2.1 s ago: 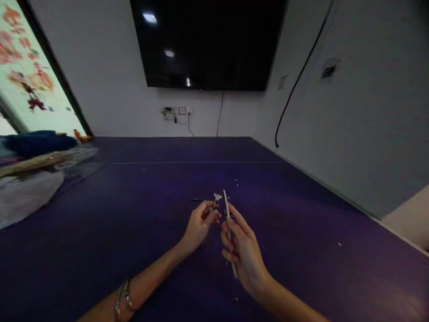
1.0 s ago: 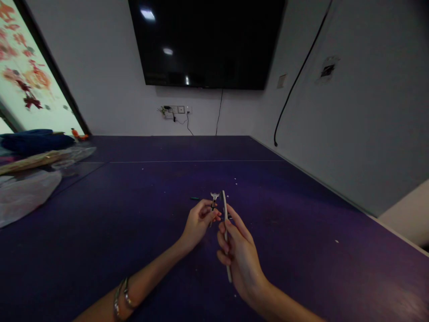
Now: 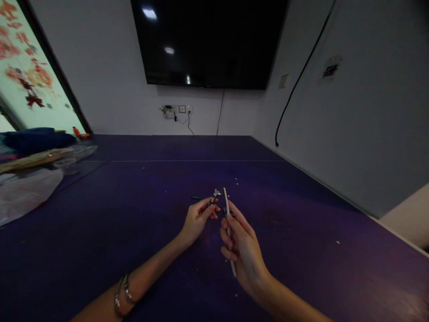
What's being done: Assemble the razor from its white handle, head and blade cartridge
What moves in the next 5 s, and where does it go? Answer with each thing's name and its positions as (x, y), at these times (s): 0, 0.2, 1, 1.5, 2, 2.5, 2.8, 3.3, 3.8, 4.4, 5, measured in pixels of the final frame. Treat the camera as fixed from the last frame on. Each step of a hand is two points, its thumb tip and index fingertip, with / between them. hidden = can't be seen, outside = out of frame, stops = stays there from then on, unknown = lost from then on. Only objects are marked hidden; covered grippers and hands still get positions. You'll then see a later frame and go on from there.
white and black razor handle: (212, 202) (212, 202) (211, 207) (211, 208) (212, 211) (215, 219) (215, 215) (216, 212) stops
white toothbrush: (229, 232) (230, 238) (248, 195) (235, 204) (239, 203) (240, 204) (242, 202) (239, 205) (235, 210) (242, 203) (235, 210)
left hand: (216, 205)/(218, 201) (215, 204)/(218, 200) (216, 204)/(214, 206) (215, 205)/(215, 207) (216, 206)/(218, 208) (218, 210)/(223, 212) (217, 208)/(222, 210) (217, 212)/(220, 211) stops
right hand: (228, 218)/(228, 204) (228, 220)/(228, 207) (248, 191)/(247, 176) (238, 206)/(230, 199) (239, 206)/(231, 198) (240, 207)/(232, 199) (241, 205)/(233, 199) (243, 209)/(232, 202) (240, 213)/(228, 206) (244, 208)/(233, 201) (241, 211)/(229, 204)

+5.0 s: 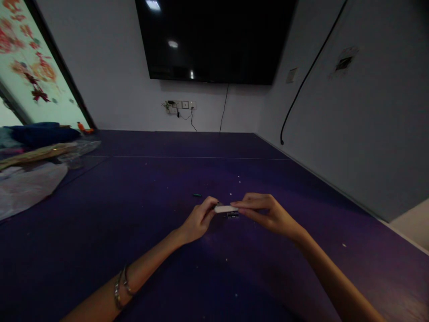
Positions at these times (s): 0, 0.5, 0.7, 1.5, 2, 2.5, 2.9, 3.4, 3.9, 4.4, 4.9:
white and black razor handle: (216, 208) (217, 210) (216, 208) (212, 202) (212, 208) (212, 208) (212, 207) (213, 210) (213, 210) (211, 213) (217, 223)
white toothbrush: (238, 209) (241, 201) (239, 208) (244, 203) (224, 238) (223, 244) (223, 241) (225, 235) (220, 246) (238, 185) (230, 199)
left hand: (218, 211)/(223, 209) (218, 211)/(223, 208) (218, 210)/(222, 207) (215, 203)/(218, 202) (216, 205)/(218, 204) (216, 206)/(218, 204) (215, 204)/(216, 203) (217, 206)/(218, 205) (217, 205)/(217, 203) (214, 203)/(213, 205) (221, 213)/(221, 216)
right hand: (244, 211)/(231, 203) (244, 207)/(232, 199) (244, 210)/(233, 203) (243, 195)/(236, 200) (223, 218)/(217, 225) (223, 222)/(215, 235) (224, 222)/(216, 235) (226, 220)/(218, 233) (222, 227)/(212, 238) (239, 185)/(237, 191) (229, 197)/(234, 206)

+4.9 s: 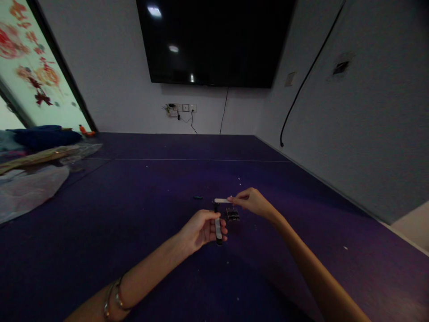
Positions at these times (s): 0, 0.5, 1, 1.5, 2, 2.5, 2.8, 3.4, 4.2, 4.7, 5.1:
white and black razor handle: (218, 225) (217, 226) (214, 221) (217, 227) (218, 228) (218, 228) (215, 217) (212, 202) stops
white toothbrush: (231, 201) (234, 201) (235, 200) (231, 198) (226, 200) (231, 197) (239, 194) (240, 196) (232, 218) (227, 231) (222, 239)
left hand: (222, 215)/(222, 219) (220, 215)/(219, 215) (218, 210)/(217, 209) (220, 214)/(220, 213) (220, 215)/(220, 213) (222, 213)/(220, 213) (221, 209)/(219, 206) (217, 206)/(220, 203) stops
right hand: (230, 199)/(235, 208) (231, 199)/(236, 208) (231, 196)/(237, 206) (229, 196)/(233, 205) (227, 197)/(230, 204) (229, 196)/(234, 205) (238, 191)/(244, 202) (239, 195)/(242, 201) (228, 210)/(221, 207) (225, 224)/(216, 233) (221, 231)/(212, 244)

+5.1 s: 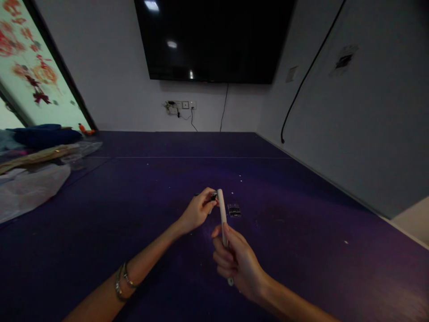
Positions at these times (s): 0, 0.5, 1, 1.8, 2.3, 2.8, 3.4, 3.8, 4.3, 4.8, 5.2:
white and black razor handle: (212, 198) (214, 201) (214, 202) (217, 220) (218, 223) (216, 219) (207, 207) (207, 205) (207, 206) (209, 207) (211, 206)
white toothbrush: (225, 234) (223, 235) (241, 213) (233, 197) (234, 199) (241, 190) (238, 219) (226, 232) stops
left hand: (218, 202)/(220, 199) (219, 203)/(221, 200) (215, 202)/(222, 197) (224, 210)/(221, 210) (223, 212)/(223, 211) (222, 210)/(221, 209) (213, 197)/(211, 195) (212, 197)/(211, 194) (213, 197)/(211, 194) (216, 201)/(214, 198) (217, 202)/(214, 199)
right hand: (223, 226)/(215, 238) (223, 227)/(213, 239) (241, 213)/(233, 216) (235, 197)/(236, 201) (237, 198)/(236, 202) (243, 195)/(240, 192) (233, 208)/(240, 221) (224, 220)/(227, 224) (222, 221)/(226, 224) (241, 204)/(237, 205) (237, 209)/(233, 210)

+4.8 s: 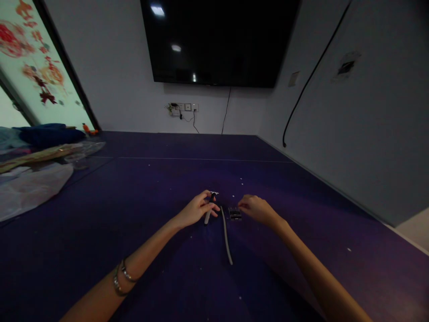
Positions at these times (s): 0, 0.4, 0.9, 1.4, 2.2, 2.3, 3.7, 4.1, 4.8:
white and black razor handle: (210, 209) (211, 208) (211, 209) (211, 209) (214, 209) (218, 213) (221, 218) stops
dark razor blade cartridge: (235, 212) (234, 213) (233, 213) (233, 211) (226, 201) (226, 199) (222, 201) stops
left hand: (217, 204)/(214, 201) (218, 205)/(215, 202) (218, 206)/(215, 202) (218, 206)/(215, 202) (221, 210)/(220, 205) (225, 215)/(224, 211) (230, 222)/(220, 219) stops
right hand: (241, 207)/(238, 209) (237, 213)/(233, 213) (236, 213)/(235, 213) (238, 210)/(236, 212) (231, 203)/(228, 200) (231, 201)/(227, 198) (230, 201)/(223, 201) (230, 202)/(224, 201) (230, 202)/(228, 203)

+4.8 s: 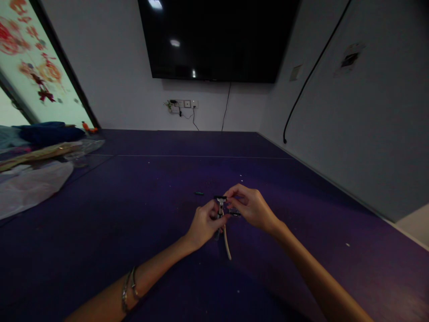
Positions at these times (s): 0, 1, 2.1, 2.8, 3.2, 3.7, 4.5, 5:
white and black razor handle: (220, 215) (210, 202) (216, 215) (211, 218) stops
dark razor blade cartridge: (221, 198) (211, 181) (213, 203) (208, 202) (209, 203) (209, 203) hidden hidden
dark razor blade cartridge: (199, 193) (199, 193) (199, 193) (199, 193) (199, 193) (200, 194) (222, 206) (222, 207)
left hand: (229, 215)/(221, 216) (214, 191)/(218, 189) (203, 195)/(200, 208) (198, 191)/(197, 202) (192, 194)/(193, 194) (197, 194)/(198, 196) (217, 209)/(220, 208) (218, 209)/(219, 211)
right hand: (229, 198)/(227, 199) (224, 202)/(221, 204) (213, 217)/(219, 222) (208, 220)/(213, 221) (219, 209)/(227, 216) (247, 202)/(254, 213) (231, 209)/(226, 203) (229, 209)/(224, 210)

